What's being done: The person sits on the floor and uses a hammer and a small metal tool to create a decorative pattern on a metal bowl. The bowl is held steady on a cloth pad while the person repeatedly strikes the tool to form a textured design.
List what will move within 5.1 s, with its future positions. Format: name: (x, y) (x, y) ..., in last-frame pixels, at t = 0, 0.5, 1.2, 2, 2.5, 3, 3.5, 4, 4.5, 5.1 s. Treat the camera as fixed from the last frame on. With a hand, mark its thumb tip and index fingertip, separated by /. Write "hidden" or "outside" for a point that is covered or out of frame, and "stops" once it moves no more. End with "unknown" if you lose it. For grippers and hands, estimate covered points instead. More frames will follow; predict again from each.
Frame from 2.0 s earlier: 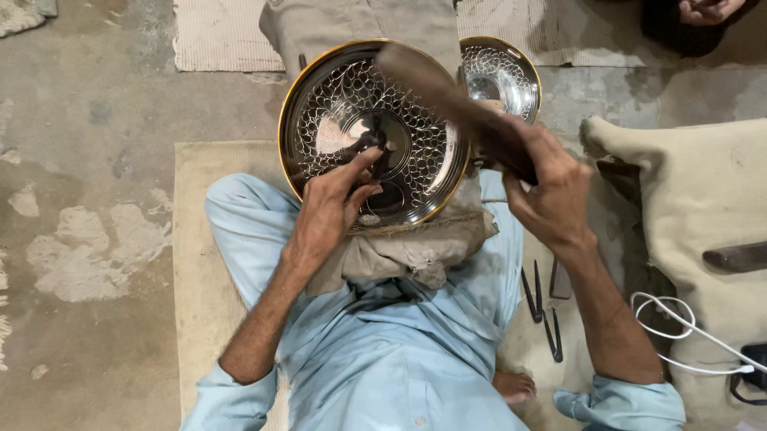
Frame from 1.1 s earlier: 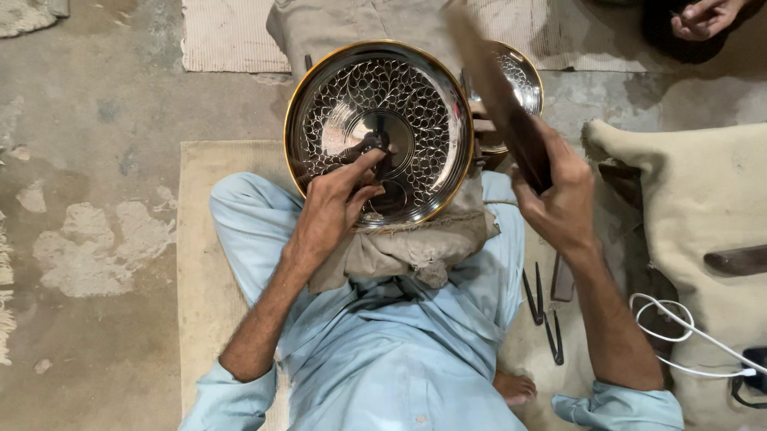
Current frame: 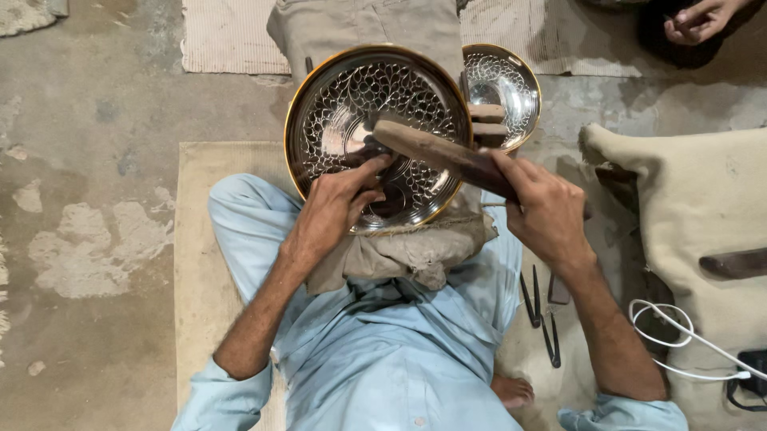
wooden mallet stick: (473, 165) (481, 180) (507, 171) (428, 89) (446, 94) (482, 153) (482, 116) (476, 118) (490, 114) (487, 189)
small metal punch: (382, 159) (393, 175) (387, 169) (347, 170) (348, 172) (370, 166) (376, 170) (374, 167) (377, 167) (394, 175)
left hand: (377, 195)/(388, 156) (380, 202)/(402, 164) (372, 199)/(387, 160) (362, 194)/(340, 158) (364, 194)/(340, 160) (375, 196)/(367, 155) (373, 198)/(370, 157) (372, 195)/(370, 156) (376, 198)/(372, 158) (379, 201)/(397, 166)
right hand: (512, 192)/(491, 149) (512, 212)/(502, 174) (508, 200)/(519, 154) (469, 128)/(460, 74) (495, 132)/(479, 77) (508, 174)/(480, 131) (502, 159)/(502, 105) (502, 163)/(501, 110) (502, 169)/(507, 120) (513, 224)/(503, 175)

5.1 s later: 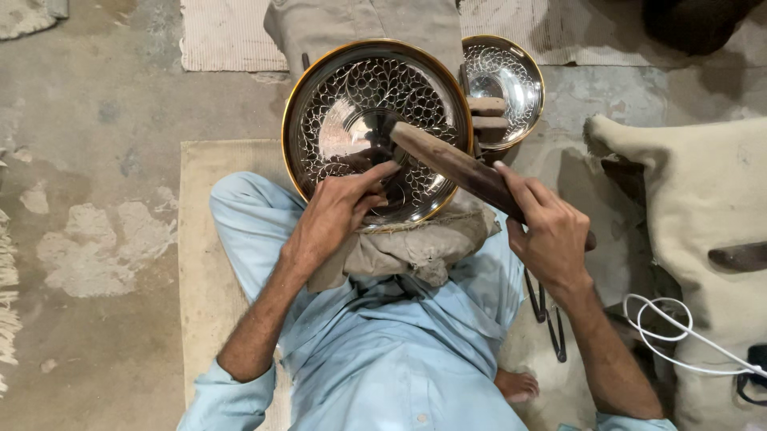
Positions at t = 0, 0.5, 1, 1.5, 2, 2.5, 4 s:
wooden mallet stick: (485, 183) (492, 216) (504, 191) (473, 165) (470, 144) (450, 93) (472, 154)
small metal punch: (391, 171) (406, 186) (386, 169) (373, 167) (369, 169) (354, 161) (366, 177)
left hand: (377, 199)/(394, 162) (367, 207)/(411, 171) (373, 200)/(383, 159) (372, 199)/(375, 158) (368, 194)/(365, 153) (365, 196)/(345, 158) (369, 202)/(359, 165)
right hand: (513, 218)/(501, 169) (510, 251)/(509, 207) (511, 229)/(527, 184) (508, 195)/(483, 148) (495, 175)/(467, 135) (486, 140)/(469, 82) (499, 166)/(464, 129)

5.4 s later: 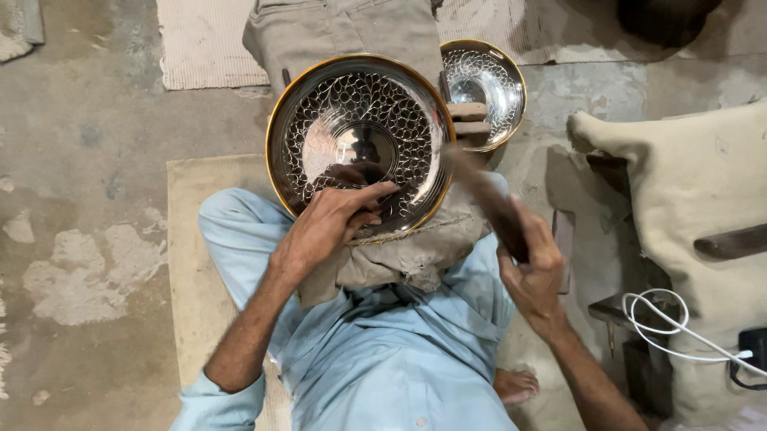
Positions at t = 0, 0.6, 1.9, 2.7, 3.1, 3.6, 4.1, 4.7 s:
wooden mallet stick: (497, 211) (492, 206) (460, 140) (440, 117) (480, 155) (481, 155) (477, 153) (483, 218)
small metal punch: (386, 196) (362, 177) (343, 187) (352, 185) (365, 185) (353, 184) (344, 179) (390, 202)
left hand: (372, 221)/(396, 183) (365, 209)/(355, 162) (359, 212)/(332, 176) (361, 211)/(345, 175) (367, 211)/(360, 173) (364, 213)/(344, 177) (357, 199)/(341, 164) (365, 221)/(402, 189)
right hand: (507, 245)/(518, 200) (501, 241)/(508, 194) (492, 151)/(450, 115) (476, 145)/(459, 97) (503, 164)/(469, 137) (497, 159)/(457, 137) (507, 174)/(483, 129) (490, 259)/(500, 210)

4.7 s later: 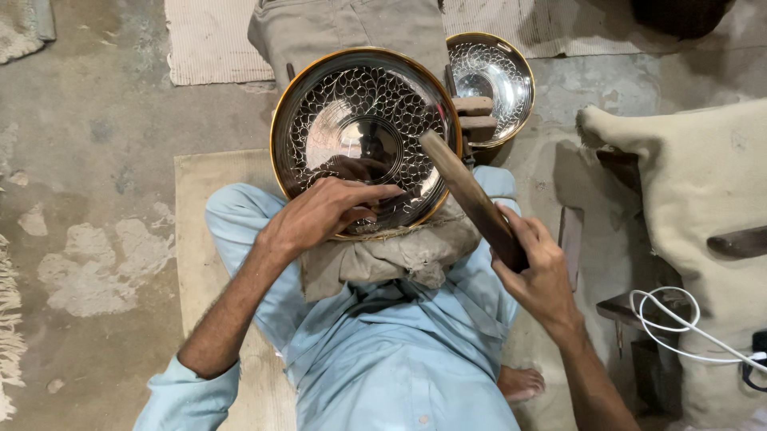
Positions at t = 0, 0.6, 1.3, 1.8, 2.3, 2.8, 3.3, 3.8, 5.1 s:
wooden mallet stick: (485, 215) (491, 249) (470, 206) (452, 116) (435, 111) (469, 136) (501, 187) (483, 166) (451, 118)
small metal punch: (391, 199) (404, 203) (374, 185) (350, 173) (338, 172) (361, 176) (376, 186) (338, 155) (334, 158)
left hand: (365, 218)/(402, 186) (372, 211)/(407, 187) (363, 208)/(378, 171) (350, 201)/(344, 162) (349, 200)/(330, 163) (363, 203)/(358, 162) (369, 210)/(377, 171) (349, 176)/(329, 139) (349, 173)/(320, 139)
right hand: (492, 257)/(502, 207) (490, 284)/(509, 243) (494, 250)/(491, 199) (477, 161)/(470, 102) (473, 154)/(452, 92) (493, 177)/(487, 121) (492, 217)/(507, 171) (497, 203)/(502, 149) (477, 124)/(430, 83)

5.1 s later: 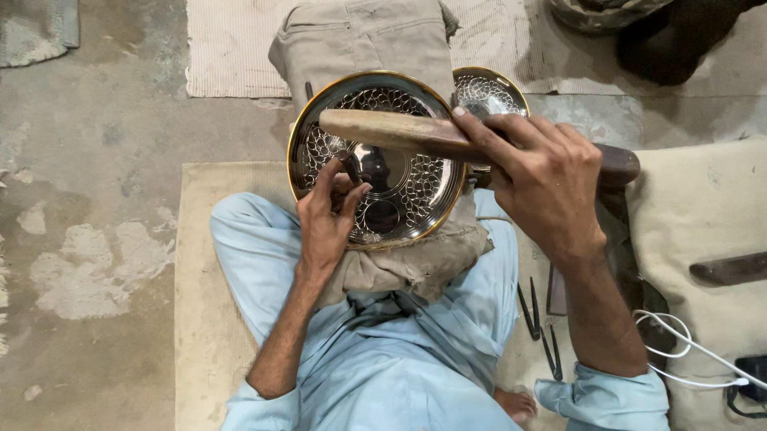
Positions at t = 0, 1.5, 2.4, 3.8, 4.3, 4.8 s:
wooden mallet stick: (473, 144) (526, 181) (562, 203) (503, 168) (481, 141) (485, 137)
small metal punch: (352, 172) (401, 179) (367, 166) (403, 183) (372, 172) (366, 173)
left hand: (365, 188)/(340, 153) (383, 200)/(406, 169) (366, 188)/(361, 150) (390, 203)/(409, 167) (381, 198)/(369, 162) (381, 196)/(361, 160)
right hand: (496, 150)/(457, 111) (523, 201)/(548, 164) (519, 225)/(538, 211) (528, 197)/(531, 151) (517, 160)/(501, 114) (517, 163)/(486, 108)

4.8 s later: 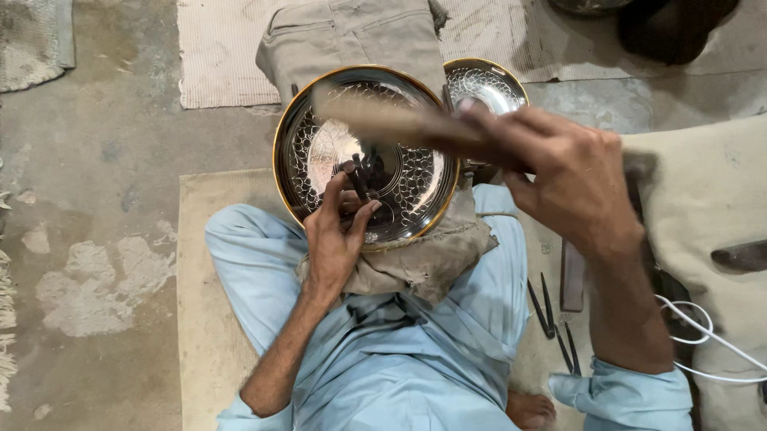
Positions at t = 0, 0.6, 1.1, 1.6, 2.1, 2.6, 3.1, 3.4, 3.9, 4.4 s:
wooden mallet stick: (467, 138) (517, 176) (553, 258) (506, 221) (482, 231) (472, 213) (475, 186) (533, 101) (432, 119) (446, 132)
small metal punch: (357, 182) (399, 191) (403, 184) (419, 196) (420, 201) (416, 196) (395, 176) (376, 169) (361, 172) (352, 183)
left hand: (373, 204)/(351, 170) (387, 213)/(402, 178) (393, 208)/(411, 169) (397, 213)/(430, 186) (388, 209)/(429, 192) (382, 206)/(422, 182) (386, 198)/(400, 162) (372, 194)/(374, 154) (371, 196)/(351, 160) (370, 198)/(348, 169)
right hand: (503, 162)/(464, 109) (523, 205)/(538, 159) (498, 270)/(518, 245) (501, 260)/(529, 239) (495, 271)/(505, 244) (492, 262)/(500, 233) (510, 230)/(507, 193) (509, 167)/(539, 109) (477, 133)/(454, 90) (472, 131)/(422, 101)

